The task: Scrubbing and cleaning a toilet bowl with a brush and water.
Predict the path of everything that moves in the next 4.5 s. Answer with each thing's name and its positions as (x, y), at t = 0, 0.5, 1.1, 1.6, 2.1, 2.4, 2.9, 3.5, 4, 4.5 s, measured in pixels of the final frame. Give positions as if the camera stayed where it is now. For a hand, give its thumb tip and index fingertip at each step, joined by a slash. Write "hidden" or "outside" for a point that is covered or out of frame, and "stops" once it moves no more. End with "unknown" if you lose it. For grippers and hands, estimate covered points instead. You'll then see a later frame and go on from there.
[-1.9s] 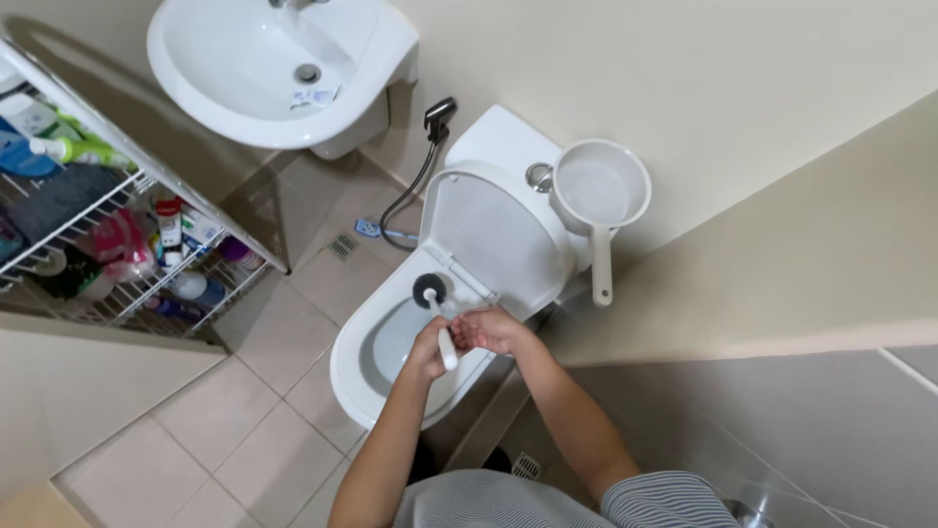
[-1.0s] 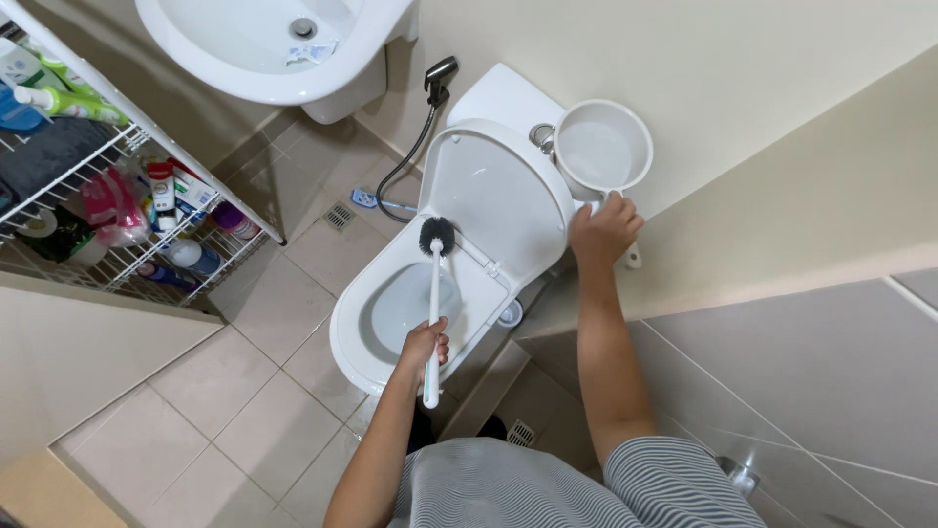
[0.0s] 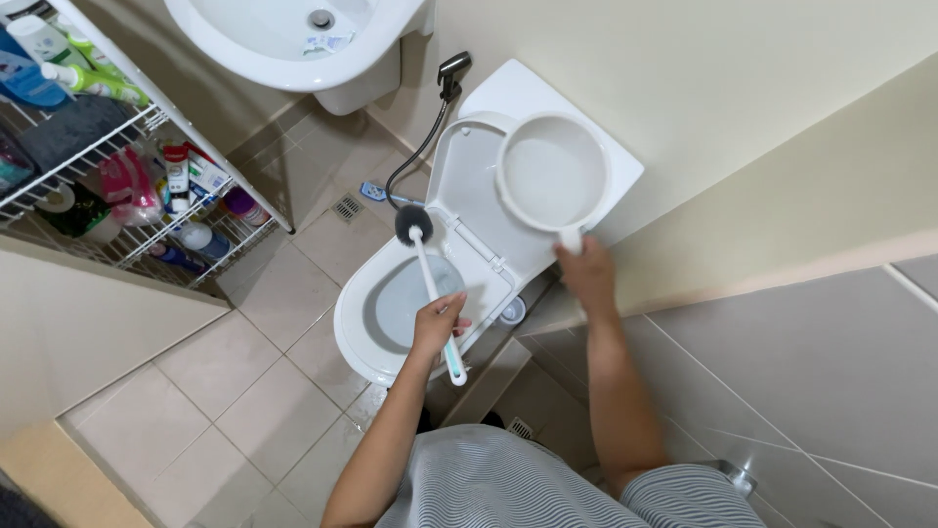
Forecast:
white toilet brush with dark bristles: (432, 289) (370, 300) (333, 324) (344, 317) (342, 321) (359, 308) (360, 312) (372, 300) stops
white plastic water dipper: (555, 186) (422, 268) (396, 315) (407, 314) (402, 317) (422, 308) (422, 314) (434, 310) stops
left hand: (464, 297)/(467, 299) (409, 293)/(410, 314) (373, 334)/(378, 335) (386, 335)/(390, 337) (381, 335)/(384, 341) (398, 327)/(400, 330) (399, 329)/(402, 333) (408, 325)/(412, 329) stops
right hand: (556, 244)/(566, 247) (437, 322)/(449, 315) (408, 346)/(423, 349) (415, 306)/(405, 308) (507, 233)/(510, 232) (427, 303)/(419, 309) (510, 181)/(504, 173) (456, 286)/(441, 287) (499, 278)/(488, 274) (477, 228)/(468, 222)

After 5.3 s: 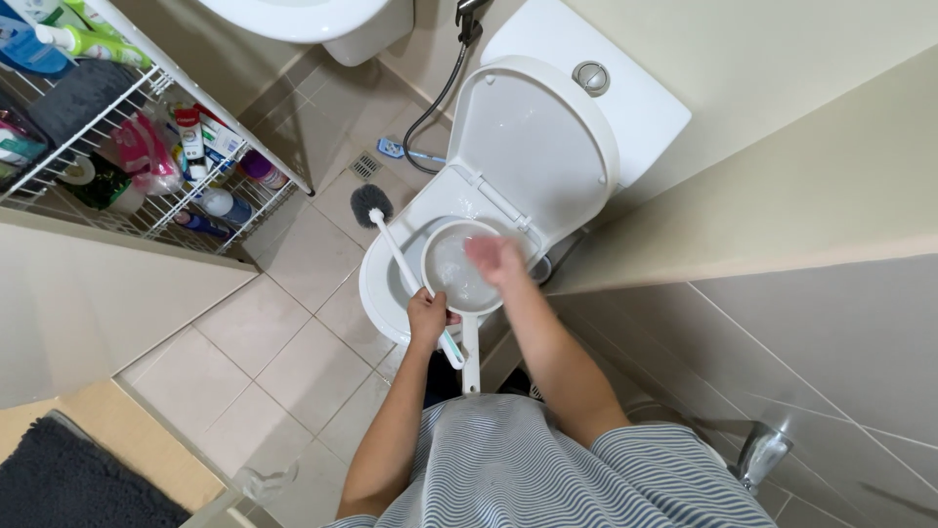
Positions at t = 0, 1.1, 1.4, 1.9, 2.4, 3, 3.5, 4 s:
white toilet brush with dark bristles: (406, 270) (436, 284) (442, 301) (423, 314) (346, 349) (322, 391) (311, 395) (311, 392)
white plastic water dipper: (469, 279) (499, 298) (507, 306) (489, 324) (413, 346) (385, 373) stops
left hand: (442, 291)/(445, 296) (473, 308)/(472, 314) (480, 320)/(480, 327) (463, 337)/(466, 340) (388, 363)/(389, 373) (366, 395)/(368, 401) (355, 401)/(359, 404) (357, 399)/(358, 405)
right hand: (494, 235)/(479, 233) (611, 210)/(604, 202) (552, 262)/(537, 262) (501, 284)/(493, 285) (482, 266)/(469, 262) (390, 311)/(381, 309) (385, 325)/(373, 330) (390, 296)/(378, 287)

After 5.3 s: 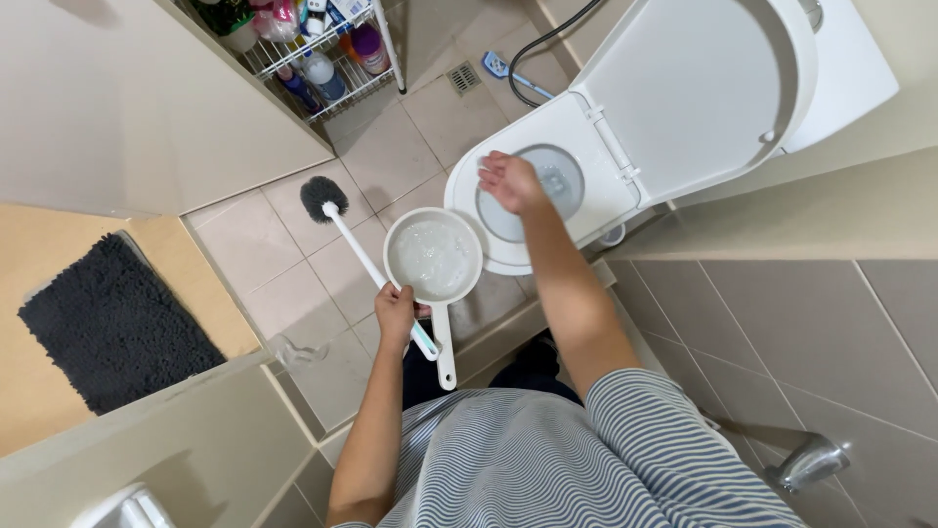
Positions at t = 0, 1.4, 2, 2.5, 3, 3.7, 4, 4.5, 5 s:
white toilet brush with dark bristles: (368, 264) (364, 252) (428, 225) (450, 218) (477, 214) (480, 213) (482, 211) (484, 213) (492, 196)
white plastic water dipper: (434, 270) (430, 262) (493, 257) (513, 252) (539, 255) (542, 254) (542, 254) (546, 248) (560, 220)
left hand: (409, 284)/(408, 293) (404, 277)/(404, 285) (460, 265)/(462, 269) (480, 257)/(478, 262) (502, 257)/(503, 261) (506, 254)/(506, 258) (506, 251)/(506, 256) (509, 248)/(508, 253) (524, 223)/(519, 232)
right hand: (496, 159)/(487, 154) (555, 229)/(549, 220) (484, 250)/(475, 253) (650, 179)/(644, 170) (531, 248)/(523, 249) (617, 201)/(617, 187) (533, 244)/(526, 248) (685, 117)/(683, 100) (538, 267)/(556, 269)

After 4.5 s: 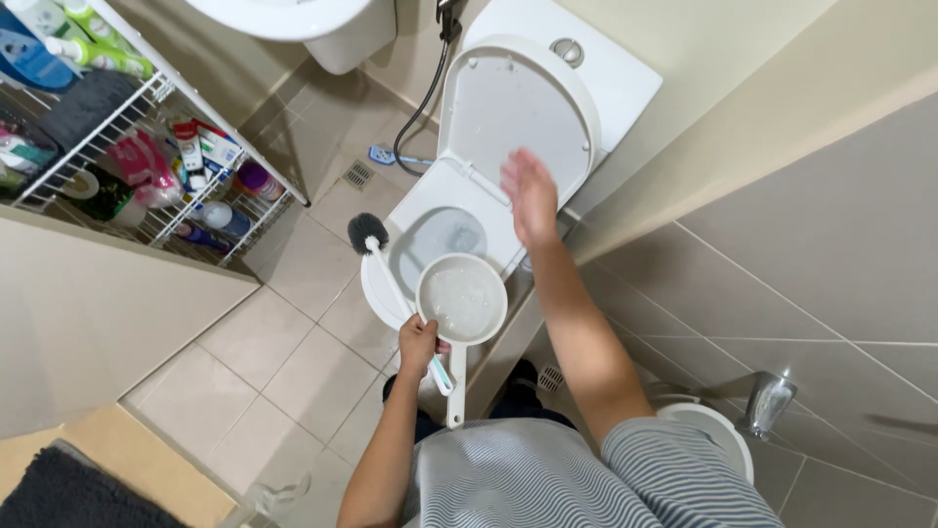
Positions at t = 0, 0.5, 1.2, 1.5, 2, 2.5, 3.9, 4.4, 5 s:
white toilet brush with dark bristles: (400, 299) (401, 282) (479, 247) (493, 266) (480, 283) (490, 279) (487, 186) (497, 176) (507, 171)
white plastic water dipper: (462, 311) (466, 282) (581, 188) (661, 113) (661, 64) (652, 65) stops
left hand: (434, 321)/(436, 325) (439, 293)/(437, 304) (503, 269)/(491, 273) (496, 287)/(490, 276) (486, 305)/(488, 300) (492, 297)/(496, 291) (449, 316)/(462, 317) (441, 321)/(453, 321) (486, 299)/(497, 296)
right hand: (523, 164)/(519, 150) (466, 328)/(485, 322) (550, 248)/(550, 252) (602, 178)/(608, 180) (627, 121)/(626, 123) (637, 132)/(633, 133) (500, 212)/(494, 225) (506, 240)/(500, 247) (504, 248)/(497, 265)

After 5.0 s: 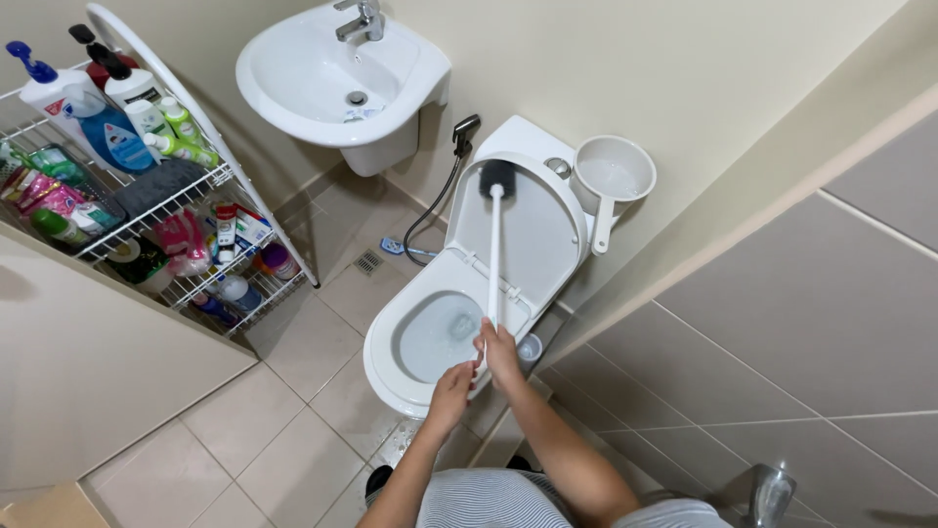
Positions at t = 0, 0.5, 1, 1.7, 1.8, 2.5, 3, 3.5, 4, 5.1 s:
white toilet brush with dark bristles: (494, 254) (498, 260) (482, 258) (518, 280) (507, 285) (501, 293) (506, 310) (521, 324) (521, 318) (470, 270)
left hand: (467, 365)/(478, 365) (494, 336)/(491, 345) (483, 330)/(480, 342) (477, 363)/(478, 353) (479, 365)/(480, 355) (490, 357)/(493, 350) (499, 370)/(499, 369) (494, 398)/(491, 386) (488, 396)/(486, 386) (477, 327)/(472, 326)
right hand: (487, 319)/(480, 335) (498, 341)/(489, 335) (487, 341)/(475, 337) (475, 325)/(451, 341) (468, 334)/(455, 354) (483, 343)/(477, 343) (492, 354)/(486, 364) (488, 379)/(483, 375) (485, 376)/(481, 376) (476, 321)/(467, 324)

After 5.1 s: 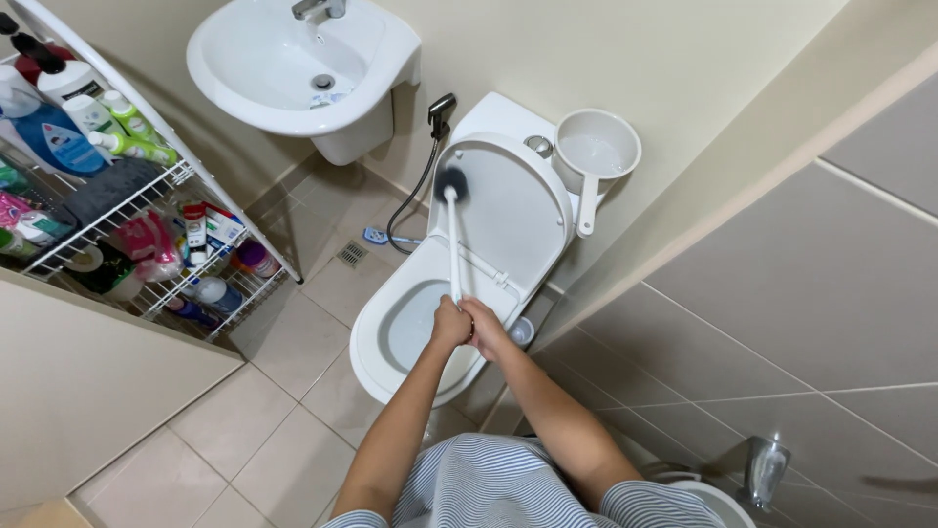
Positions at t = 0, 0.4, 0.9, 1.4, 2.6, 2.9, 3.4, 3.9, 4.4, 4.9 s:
white toilet brush with dark bristles: (453, 249) (471, 273) (477, 279) (482, 281) (523, 330) (510, 287) (526, 337) (516, 325) (482, 290) (454, 267)
left hand: (464, 307)/(459, 306) (477, 313)/(478, 319) (478, 320)/(474, 322) (484, 328)/(477, 329) (473, 364)/(474, 358) (477, 372)/(481, 365) (467, 372)/(473, 365) (443, 382)/(448, 373) (430, 369)/(433, 361) (400, 401)/(402, 394)
right hand: (462, 302)/(453, 306) (469, 303)/(467, 312) (475, 312)/(468, 315) (482, 324)/(476, 318) (527, 360)/(524, 373) (524, 352)/(518, 362) (533, 369)/(524, 383) (516, 352)/(514, 369) (493, 322)/(502, 328) (464, 286)/(466, 296)

